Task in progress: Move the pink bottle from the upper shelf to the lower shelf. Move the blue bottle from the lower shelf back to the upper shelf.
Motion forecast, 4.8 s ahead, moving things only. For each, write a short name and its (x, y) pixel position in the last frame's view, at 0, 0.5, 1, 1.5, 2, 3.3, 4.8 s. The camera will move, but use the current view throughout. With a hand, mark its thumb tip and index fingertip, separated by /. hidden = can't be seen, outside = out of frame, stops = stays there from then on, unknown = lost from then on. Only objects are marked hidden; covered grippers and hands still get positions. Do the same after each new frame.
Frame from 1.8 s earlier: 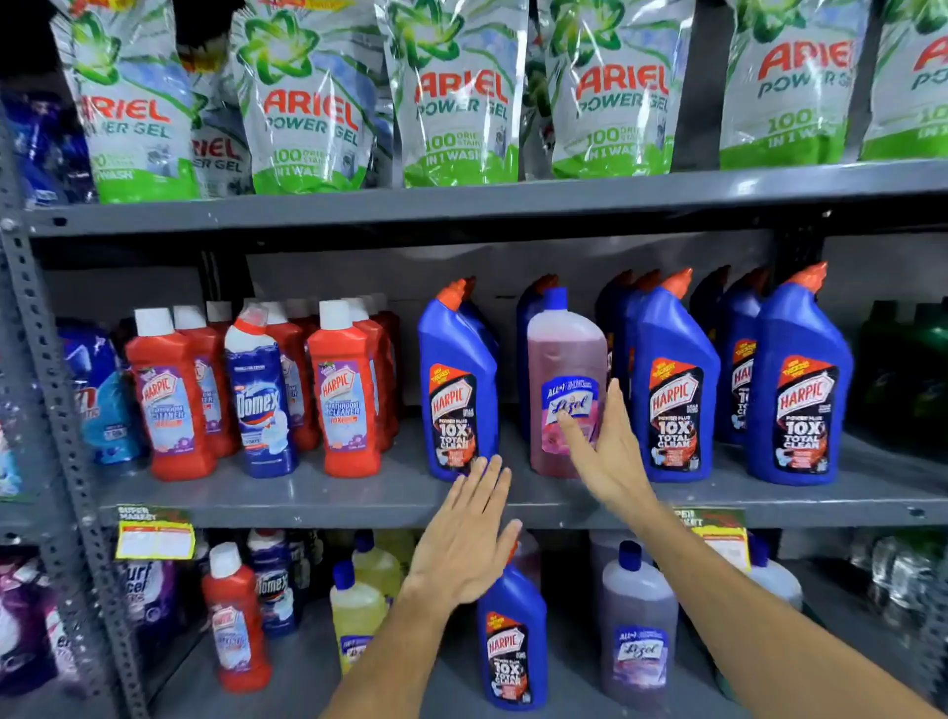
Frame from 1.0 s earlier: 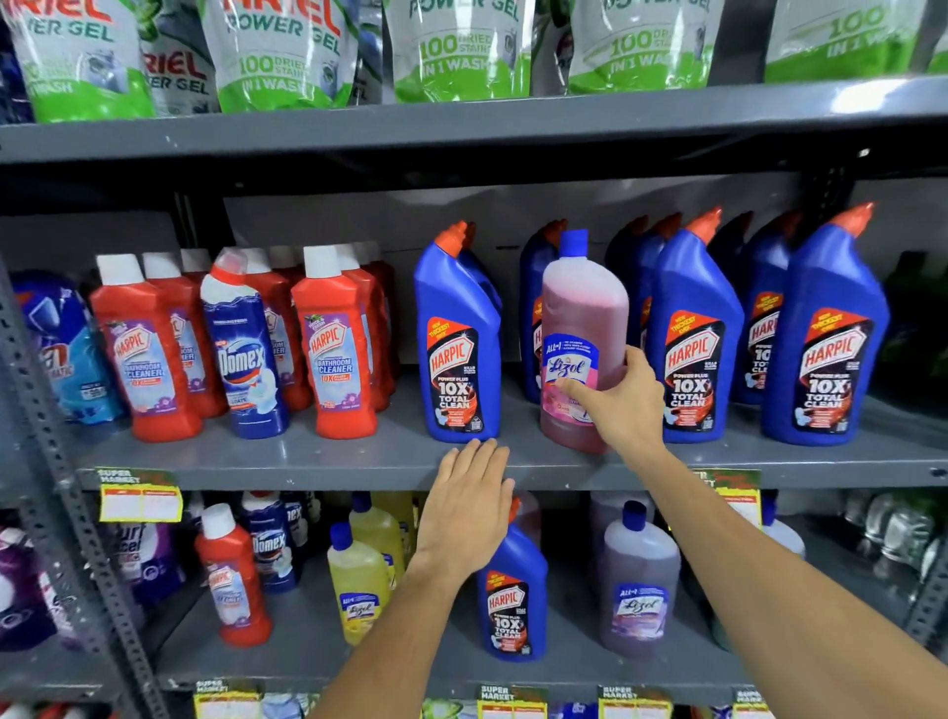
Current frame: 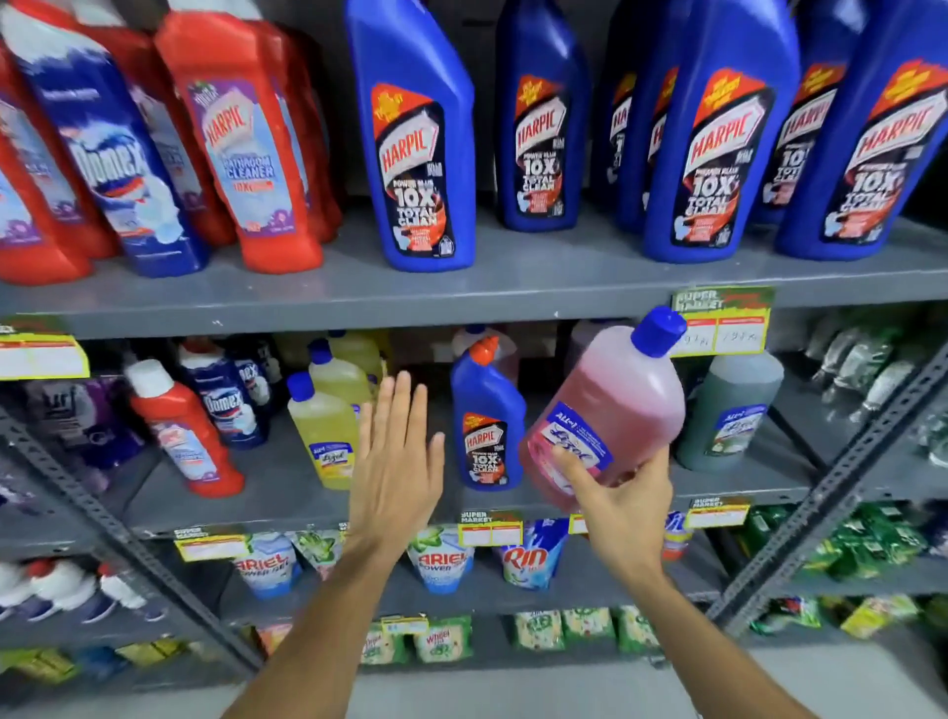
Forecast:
pink Lizol bottle: (607, 412) (554, 423) (551, 411) stops
blue Harpic bottle: (487, 418) (487, 418) (487, 418) (487, 418) (484, 412) (558, 154) (560, 144)
left hand: (435, 433)/(415, 385) (453, 494)/(436, 459) (448, 498)/(433, 468) (447, 502)/(431, 467) (439, 503)/(424, 473) (415, 296)/(373, 230) (423, 292)/(394, 259)
right hand: (557, 455)/(615, 424) (530, 456)/(573, 440) (538, 472)/(568, 443) (531, 501)/(548, 488) (490, 437)/(511, 372) (564, 176)/(605, 88) (554, 258)/(606, 171)

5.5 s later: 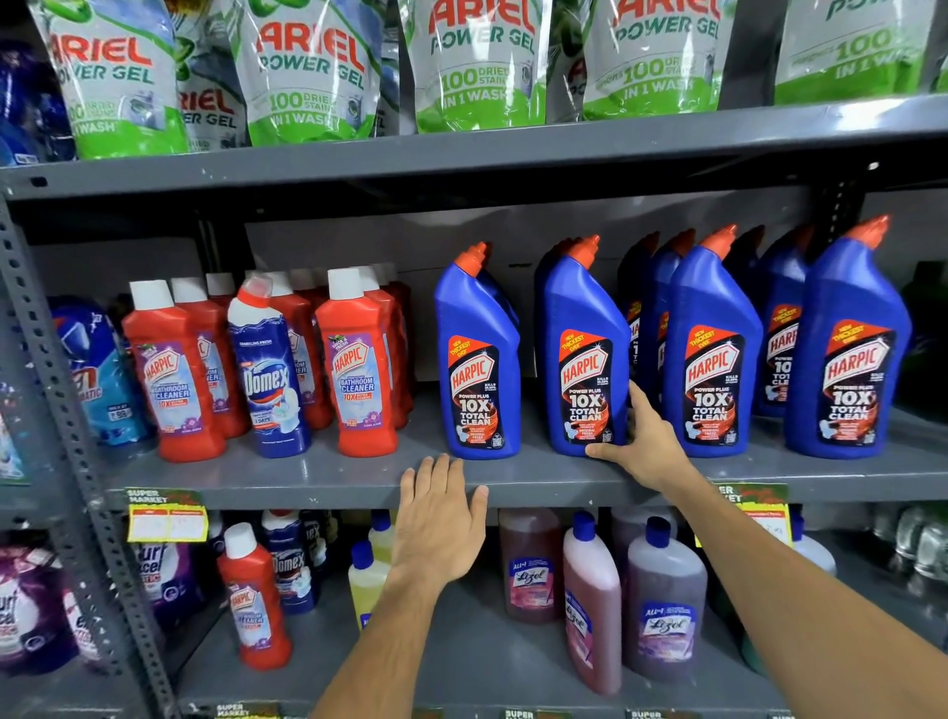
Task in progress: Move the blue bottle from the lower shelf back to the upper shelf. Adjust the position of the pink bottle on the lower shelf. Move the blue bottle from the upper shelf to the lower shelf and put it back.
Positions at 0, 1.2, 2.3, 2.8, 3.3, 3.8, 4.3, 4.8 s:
pink Lizol bottle: (591, 605) (586, 595) (538, 591) (540, 590) (538, 590) (527, 616) stops
blue Harpic bottle: (584, 356) (543, 376) stops
dark blue Domex bottle: (267, 371) (267, 371) (267, 371) (267, 371) (267, 371) (267, 371) (267, 371) (319, 367)
left hand: (478, 484)/(455, 454) (479, 681)/(454, 638) (467, 701)/(450, 660) (467, 701)/(450, 660) (467, 700)/(448, 655) (340, 610)/(305, 567) (200, 494)/(171, 454) (197, 495)/(188, 466)
right hand: (586, 453)/(619, 381) (565, 628)/(609, 577) (538, 660)/(551, 608) (537, 659)/(554, 611) (544, 683)/(561, 648) (409, 631)/(416, 593) (254, 437)/(274, 394) (249, 410)/(298, 360)

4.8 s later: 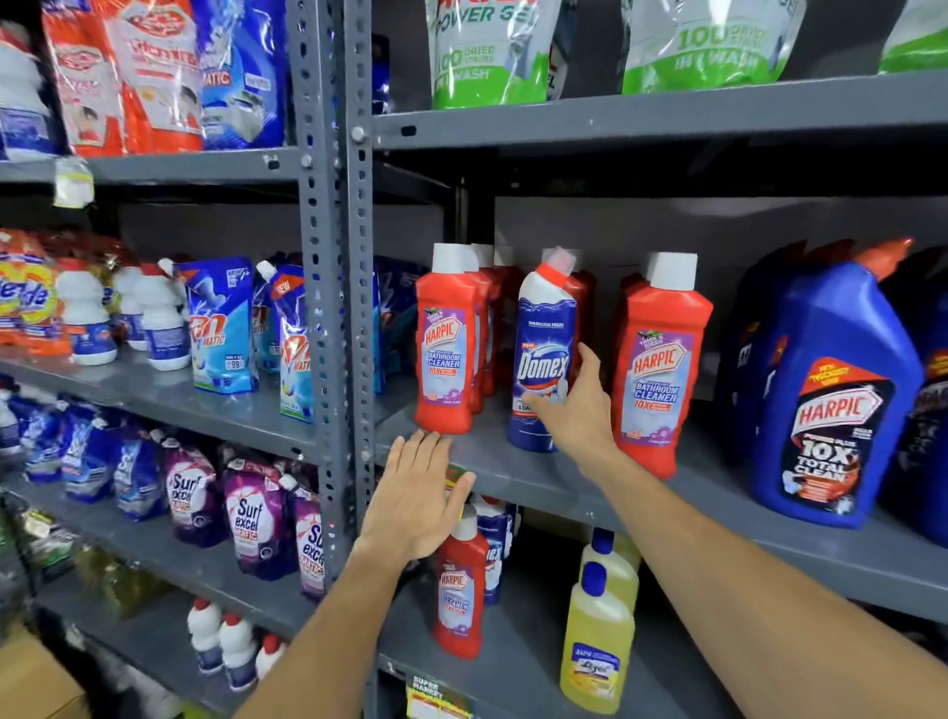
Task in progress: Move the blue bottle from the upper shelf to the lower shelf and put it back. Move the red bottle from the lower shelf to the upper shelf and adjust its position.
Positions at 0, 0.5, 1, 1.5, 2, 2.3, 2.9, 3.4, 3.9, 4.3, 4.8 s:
dark blue Domex bottle: (542, 356) (562, 352) (528, 512) (528, 596) (527, 565) (529, 558) (523, 567) stops
red Harpic bottle: (459, 586) (459, 586) (459, 586) (459, 586) (459, 586) (459, 586) (460, 573) (483, 589) (510, 558) (554, 346) (541, 360)
left hand: (466, 474)/(445, 438) (468, 473)/(446, 432) (441, 593)/(404, 532) (441, 664)/(417, 617) (435, 671)/(415, 630) (435, 672)/(416, 630) (434, 674)/(417, 630) (434, 674)/(416, 628) (422, 609)/(395, 562) (454, 478)/(427, 429) (453, 470)/(442, 437)
right hand: (525, 395)/(574, 349) (527, 409)/(570, 364) (490, 592)/(526, 524) (499, 650)/(533, 605) (508, 606)/(539, 580) (513, 601)/(546, 572) (442, 601)/(479, 553) (469, 630)/(490, 589) (497, 620)/(522, 560) (539, 393)/(594, 316) (525, 392)/(566, 332)

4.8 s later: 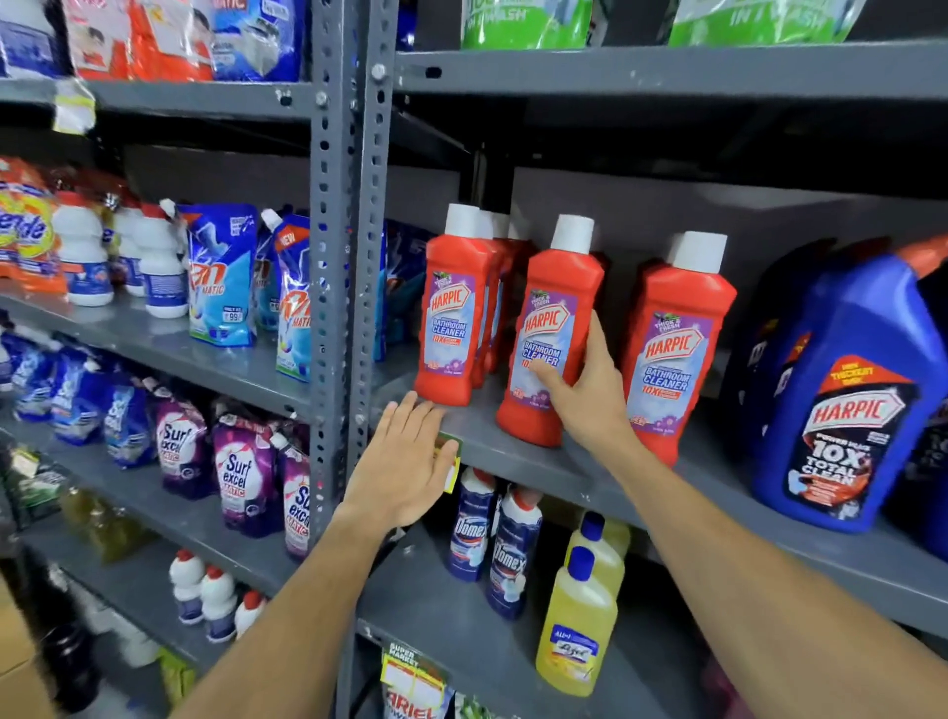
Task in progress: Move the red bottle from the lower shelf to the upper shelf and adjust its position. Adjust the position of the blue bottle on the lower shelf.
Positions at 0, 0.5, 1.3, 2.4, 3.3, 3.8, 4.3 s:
dark blue Domex bottle: (512, 551) (512, 551) (512, 551) (512, 551) (456, 549) (443, 543) (442, 543)
red Harpic bottle: (550, 338) (549, 331) (548, 326) (550, 392) hidden hidden hidden
left hand: (450, 441)/(441, 408) (449, 442)/(440, 413) (449, 443)/(439, 412) (407, 653)/(389, 609) (406, 645)/(389, 605) stops
right hand: (532, 368)/(580, 310) (525, 417)/(562, 370) (521, 417)/(562, 372) (487, 628)/(545, 589) (453, 595)/(477, 564) (441, 585)/(466, 555) (439, 584)/(464, 554)

